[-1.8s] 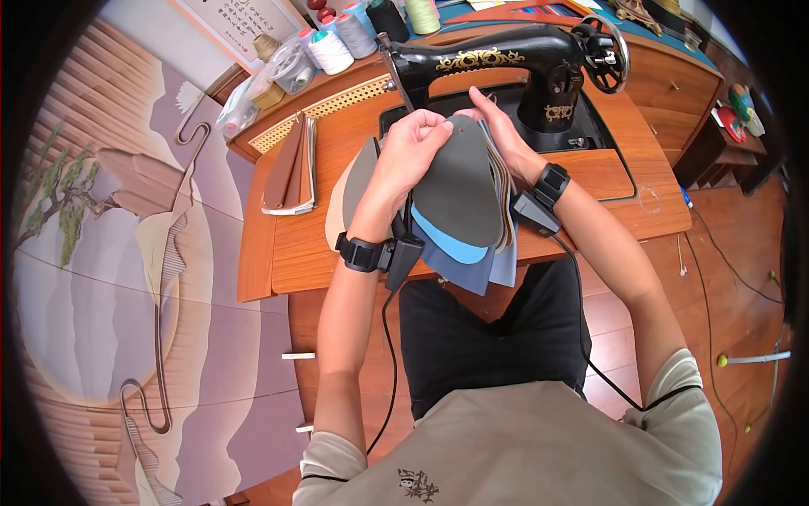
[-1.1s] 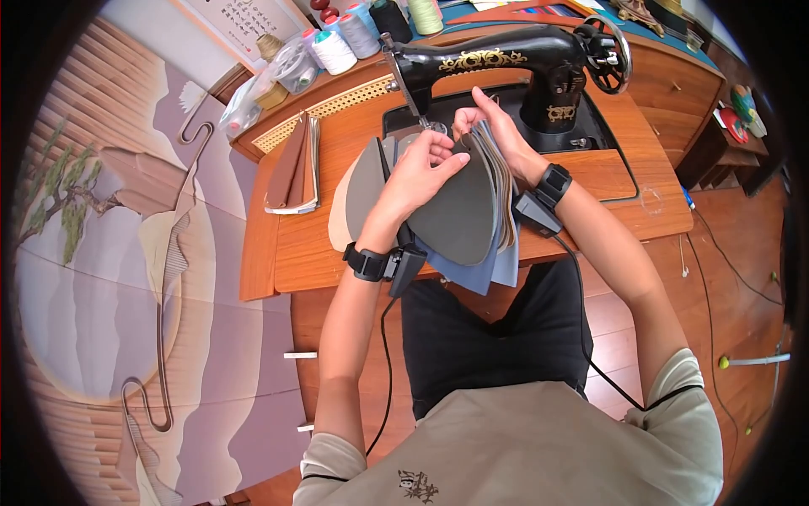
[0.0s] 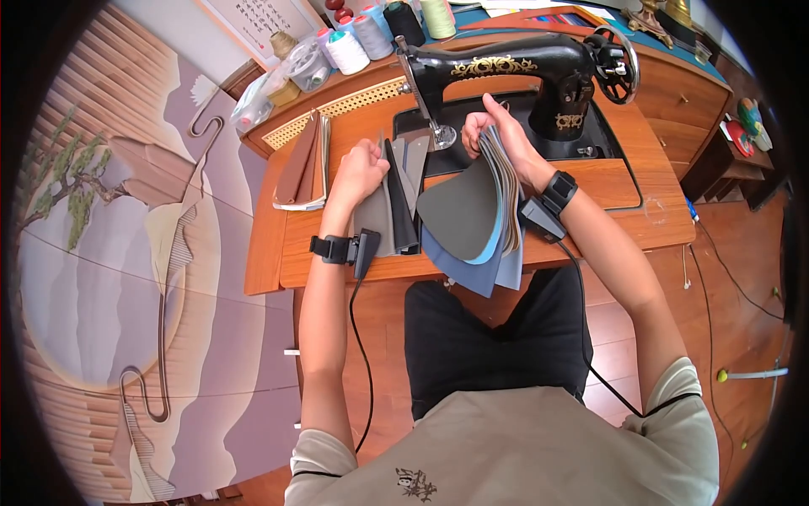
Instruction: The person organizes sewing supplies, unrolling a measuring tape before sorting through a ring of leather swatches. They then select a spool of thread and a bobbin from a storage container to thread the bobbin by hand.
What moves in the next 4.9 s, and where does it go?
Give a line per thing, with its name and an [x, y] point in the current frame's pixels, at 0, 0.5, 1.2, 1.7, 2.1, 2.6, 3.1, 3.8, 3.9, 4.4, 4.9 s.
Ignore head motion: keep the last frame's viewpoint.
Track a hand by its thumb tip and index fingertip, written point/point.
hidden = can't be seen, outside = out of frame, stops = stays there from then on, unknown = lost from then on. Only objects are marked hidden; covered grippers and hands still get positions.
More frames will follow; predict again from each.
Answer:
dark gray-green leather swatch: [461, 211] [468, 213] [474, 218] [471, 219] [472, 216] [473, 218] [472, 217] [473, 216] [473, 216] [479, 222] [480, 238]
taupe and peach leather swatches: [373, 210] [423, 212] [433, 215] [431, 216] [429, 215] [430, 215] [420, 214] [425, 210] stops
left hand: [384, 161]/[375, 156] [439, 179]/[448, 142] [453, 178]/[472, 137] [447, 170]/[460, 133] [447, 173]/[462, 140] [450, 176]/[467, 145] [443, 170]/[460, 149] [447, 175]/[467, 154] [449, 175]/[466, 155] [466, 189]/[472, 164] [493, 197]/[485, 159]

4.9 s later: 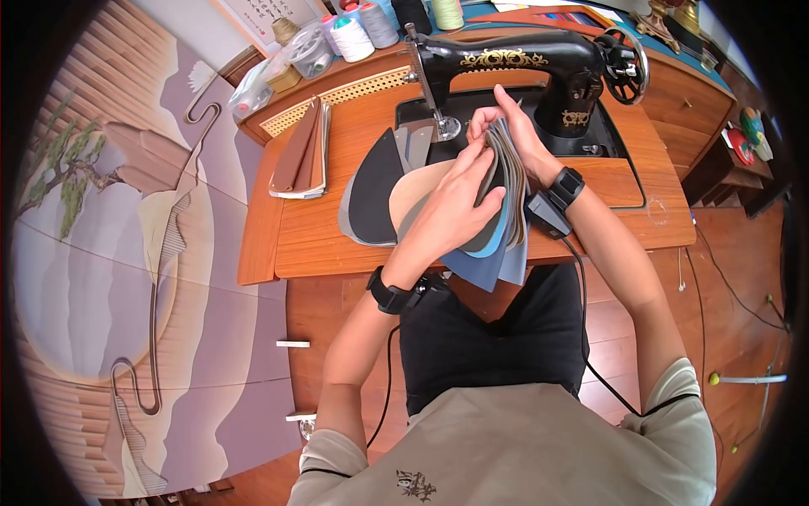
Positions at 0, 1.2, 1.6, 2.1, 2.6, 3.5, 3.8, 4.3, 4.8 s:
dark gray-green leather swatch: [484, 231] [517, 218] [515, 222] stops
taupe and peach leather swatches: [432, 197] [485, 218] [472, 226] [470, 225] [469, 226] [476, 231] [475, 233] [482, 243] [484, 253]
black leather swatch: [373, 192] [373, 192] [373, 192] [389, 197] [421, 182] [464, 193] [461, 206] [466, 223] [463, 225]
left hand: [500, 190]/[493, 151] [491, 218]/[473, 179] [438, 182]/[426, 169] [397, 152]/[373, 146] [410, 156]/[417, 134] [458, 165]/[475, 124] [464, 175]/[484, 137] [477, 184]/[485, 145] [496, 193]/[491, 145]

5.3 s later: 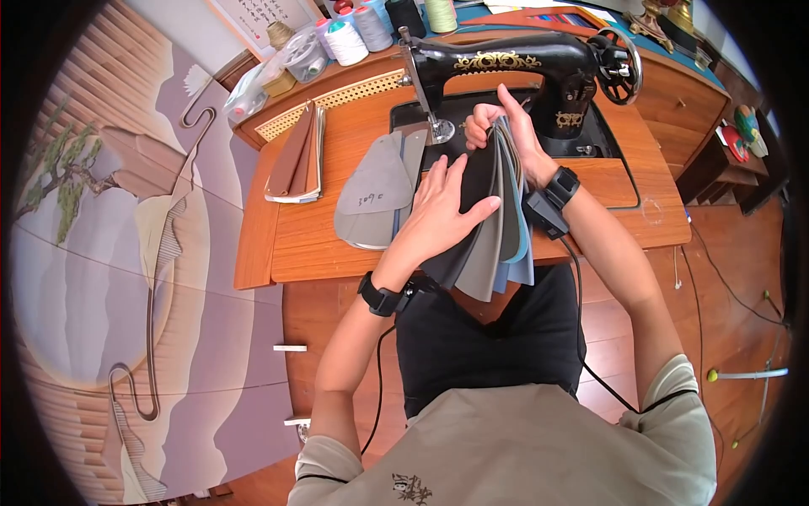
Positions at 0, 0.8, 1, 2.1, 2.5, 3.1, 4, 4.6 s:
taupe and peach leather swatches: [482, 256] [497, 254] [497, 254] [496, 261] [495, 271] stops
black leather swatch: [458, 228] [463, 225] [463, 225] [456, 265] [455, 261] [454, 259] [454, 260] [454, 269]
gray leather swatch with handwritten number: [377, 180] [377, 180] [394, 179] [481, 188] [494, 174] [488, 176] [484, 179] [473, 207]
left hand: [489, 203]/[456, 156] [422, 164]/[398, 146] [408, 162]/[374, 145] [457, 147]/[457, 148] [463, 137]/[462, 145] [470, 134]/[463, 143] [473, 136]/[461, 145] [471, 171]/[456, 177]

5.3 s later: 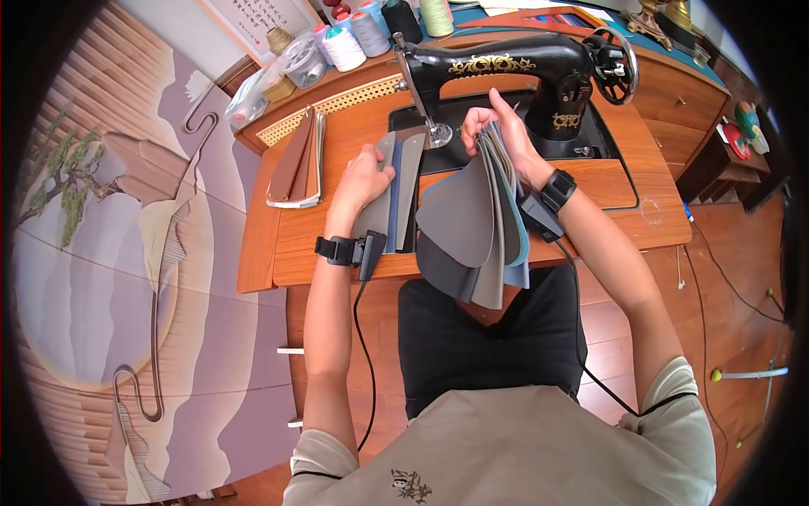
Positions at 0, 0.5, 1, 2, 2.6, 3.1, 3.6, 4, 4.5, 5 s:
black leather swatch: [449, 272] [446, 273] [448, 273] [448, 274] [451, 275] [467, 284] hidden hidden hidden hidden
gray leather swatch with handwritten number: [459, 213] [457, 215] [465, 219] [469, 220] [474, 231] [487, 240] [496, 239] [498, 239] [493, 239] [490, 237]
taupe leather swatch: [375, 202] [414, 179] [443, 190] [440, 199] [427, 213] [444, 242] [451, 237] [451, 241] [444, 239] [436, 234]
left hand: [395, 169]/[378, 159] [410, 171]/[414, 142] [446, 181]/[458, 142] [448, 183]/[471, 147] [467, 186]/[467, 156] [487, 183]/[473, 163] [500, 186]/[458, 158] [501, 185]/[460, 165] [473, 148]/[462, 147] [453, 126]/[446, 129]
right hand: [495, 87]/[474, 132] [492, 88]/[475, 132] [489, 89]/[470, 129] [487, 90]/[476, 133] [495, 87]/[476, 131] [504, 86]/[486, 130] [511, 86]/[490, 124] [507, 86]/[483, 124] [505, 84]/[471, 122] [483, 91]/[448, 130]

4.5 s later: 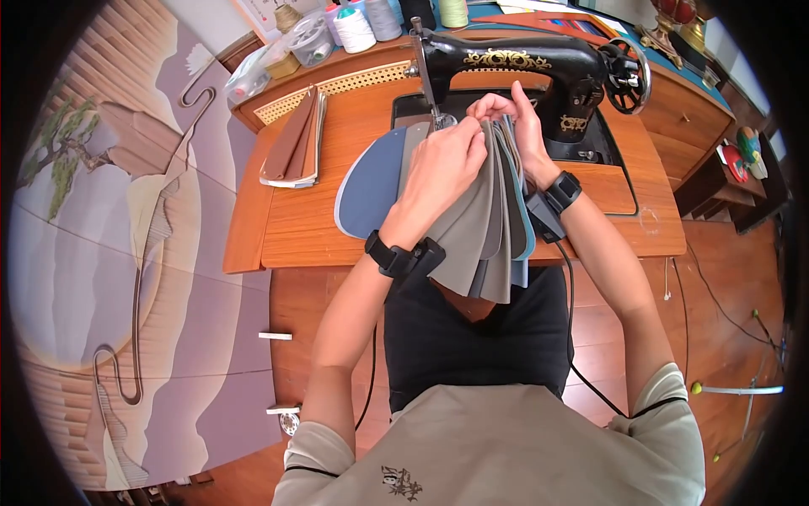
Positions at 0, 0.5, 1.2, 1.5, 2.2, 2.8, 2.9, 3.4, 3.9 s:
taupe leather swatch: [459, 228] [454, 222] [451, 214] [450, 213] [457, 216] [455, 221] [454, 221] [461, 224] [464, 238]
slate blue leather swatch: [370, 186] [370, 186] [382, 194] [380, 196] [433, 183] [438, 191] [437, 191] [445, 206] [447, 216]
left hand: [483, 141]/[471, 138] [465, 116]/[457, 119] [402, 160]/[381, 148] [396, 157]/[380, 139] [448, 147]/[448, 126] [456, 142]/[467, 110] [458, 142]/[472, 109] [465, 157]/[472, 120] [481, 178]/[477, 140]
right hand: [519, 81]/[482, 115] [497, 85]/[458, 120] [508, 80]/[492, 125] [506, 82]/[490, 125] [500, 85]/[480, 126] [491, 88]/[476, 130] [490, 90]/[474, 128] [498, 88]/[476, 122] [506, 84]/[477, 118]

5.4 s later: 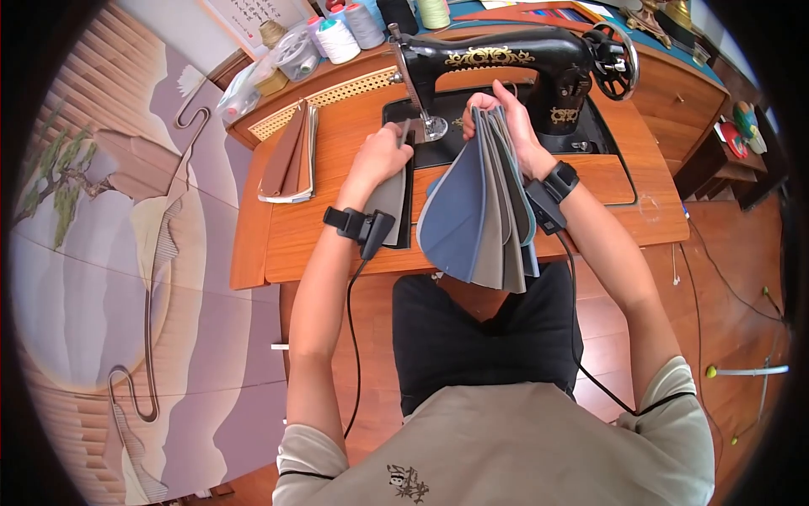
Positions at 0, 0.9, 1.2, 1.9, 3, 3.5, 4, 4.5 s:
slate blue leather swatch: [454, 215] [450, 223] [450, 222] [457, 230] [459, 232] [456, 236] [466, 236] [473, 251]
taupe leather swatch: [389, 192] [431, 178] [431, 182] [431, 209] [422, 203] [424, 204] [436, 215] [446, 230]
left hand: [408, 147]/[396, 136] [446, 132]/[457, 107] [449, 139]/[465, 111] [457, 150]/[456, 125] [460, 163]/[458, 147] [471, 176]/[462, 150] [483, 180]/[448, 144] [502, 204]/[459, 157]
right hand: [496, 81]/[475, 111] [484, 86]/[467, 116] [485, 86]/[463, 111] [490, 81]/[468, 110] [481, 85]/[468, 99] [487, 81]/[464, 98] [506, 75]/[490, 95] [501, 75]/[467, 99]

